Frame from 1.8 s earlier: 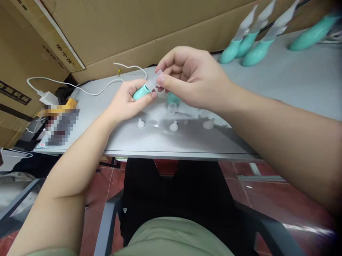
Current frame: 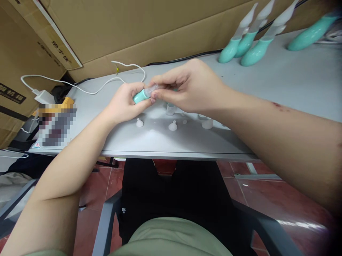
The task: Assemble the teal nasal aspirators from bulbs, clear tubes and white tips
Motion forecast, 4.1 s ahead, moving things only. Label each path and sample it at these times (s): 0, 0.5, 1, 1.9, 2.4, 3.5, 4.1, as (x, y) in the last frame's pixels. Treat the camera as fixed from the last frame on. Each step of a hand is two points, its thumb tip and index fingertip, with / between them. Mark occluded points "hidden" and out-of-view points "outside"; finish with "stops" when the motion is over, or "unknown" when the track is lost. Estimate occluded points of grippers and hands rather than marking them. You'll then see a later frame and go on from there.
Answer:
teal bulb: (139, 97) (138, 96) (137, 97) (132, 101) (136, 106) (136, 101) (135, 101)
clear tube: hidden (148, 92) (136, 81) (140, 84) (147, 87) (146, 94) (145, 96)
white tip: (139, 123) (139, 123) (139, 123) (148, 89) (152, 80) (153, 91) (151, 93)
left hand: (154, 100)/(138, 102) (153, 100)/(146, 99) (147, 87)/(142, 87) (142, 87)/(140, 95) (153, 88)/(148, 101) (149, 97)/(140, 105) (147, 100)/(142, 105)

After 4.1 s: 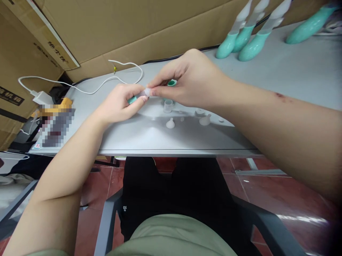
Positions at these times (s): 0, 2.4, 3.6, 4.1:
teal bulb: (132, 100) (126, 90) hidden hidden
clear tube: (142, 95) (121, 80) hidden hidden
white tip: (148, 92) (118, 70) (123, 67) (123, 67)
white tip: (170, 124) (170, 124) (170, 99) (176, 79)
small white valve: (182, 119) (179, 111) (186, 79) (193, 68)
left hand: (144, 98)/(140, 104) (126, 92)/(122, 86) (172, 101)/(166, 101) (172, 79)/(160, 88)
right hand: (148, 91)/(146, 97) (181, 108)/(177, 118) (174, 89)/(181, 82) (178, 74)/(189, 62)

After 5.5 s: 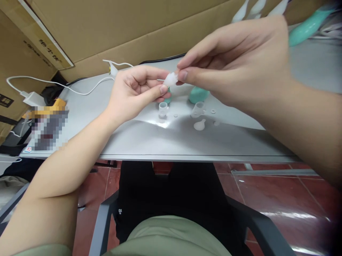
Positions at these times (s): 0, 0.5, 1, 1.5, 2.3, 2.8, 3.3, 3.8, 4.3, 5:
clear tube: (163, 110) (163, 110) (163, 110) (163, 110) (163, 110) (163, 110) (163, 110) (165, 101) (166, 98) (168, 95)
white tip: (170, 80) (171, 85) (171, 91) (171, 93) (161, 122) (162, 126) stops
small clear ring: (175, 115) (175, 115) (175, 115) (175, 115) (175, 115) (175, 116) (175, 116) (171, 95) hidden hidden
left hand: (176, 83)/(168, 78) (167, 88)/(168, 82) (168, 96)/(172, 92) (166, 99)/(171, 98) (152, 123)/(162, 127) (162, 111)/(165, 111) (158, 112)/(159, 115) (169, 102)/(160, 103) (170, 102)/(163, 102) (173, 102)/(158, 101)
right hand: (168, 78)/(177, 71) (165, 86)/(175, 82) (170, 98)/(176, 86) (169, 97)/(177, 85) unknown

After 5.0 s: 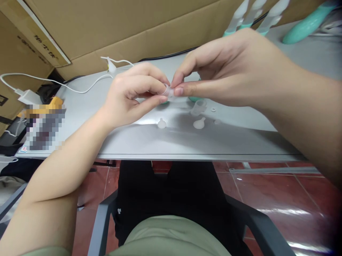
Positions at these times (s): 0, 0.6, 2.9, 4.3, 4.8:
teal bulb: (165, 101) (165, 101) (164, 91) (157, 93) (156, 92)
clear tube: (168, 92) (169, 87) (189, 48) (175, 78) (174, 78)
left hand: (173, 100)/(158, 99) (166, 96)/(158, 91) (162, 95)/(164, 80) (172, 88)/(161, 99) (168, 90)/(158, 99)
right hand: (168, 93)/(169, 91) (159, 92)/(172, 85) (172, 73)/(174, 52) (176, 80)/(172, 86) (175, 76)/(173, 86)

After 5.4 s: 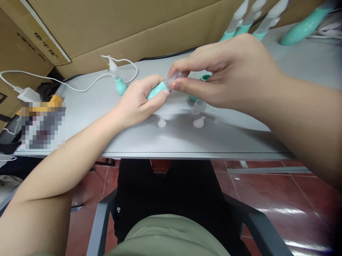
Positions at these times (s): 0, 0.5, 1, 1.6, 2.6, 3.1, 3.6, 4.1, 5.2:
teal bulb: (158, 91) (149, 84) (147, 89) (149, 92) (151, 99) (149, 87) (157, 81) (162, 70) (162, 70)
clear tube: (174, 80) (164, 74) (162, 81) (166, 83) (164, 92) (158, 79) (156, 66) hidden (160, 63)
white tip: (162, 123) (162, 123) (168, 91) (175, 78) (171, 91) (166, 69) (155, 54) (159, 52) (159, 52)
white tip: (199, 123) (199, 123) (199, 123) (199, 123) (199, 123) (199, 123) (199, 123) (199, 123) (203, 104)
left hand: (172, 89)/(161, 98) (164, 81)/(160, 83) (171, 83)/(160, 90) (174, 86)/(167, 90) (161, 96)/(162, 93) (162, 84)/(162, 83) (169, 62)/(155, 61) (172, 53)/outside (192, 105)/(178, 115)
right hand: (172, 81)/(170, 91) (164, 111)/(164, 111) (172, 87)/(172, 92) (176, 78)/(169, 78) (166, 91)/(170, 93) (180, 60)/(166, 41) (211, 91)/(227, 87) (208, 122)/(231, 114) (216, 100)/(215, 97)

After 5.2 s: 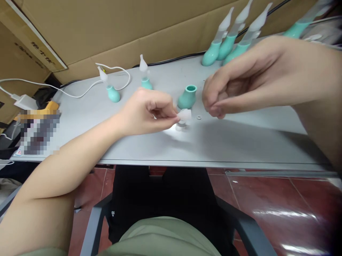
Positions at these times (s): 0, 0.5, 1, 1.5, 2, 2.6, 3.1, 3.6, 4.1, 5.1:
white tip: (184, 115) (185, 100) (184, 95) (184, 93) (186, 98) (186, 103) (186, 104) (186, 106) (186, 106) (190, 113)
left hand: (176, 115)/(164, 124) (182, 102)/(170, 111) (185, 102)/(182, 92) (177, 100)/(183, 88) (184, 104)/(189, 104) (184, 106)/(186, 106) (182, 109)/(187, 106) (183, 108)/(188, 111) (184, 107)/(184, 110) (188, 118)/(190, 114)
right hand: (195, 111)/(199, 106) (180, 100)/(187, 93) (183, 92)/(186, 90) (183, 90)/(189, 92) (196, 97)/(189, 98) (182, 108)/(190, 101) (182, 108)/(191, 103) (183, 112)/(191, 104) (182, 110)/(191, 104) (216, 85)/(217, 89)

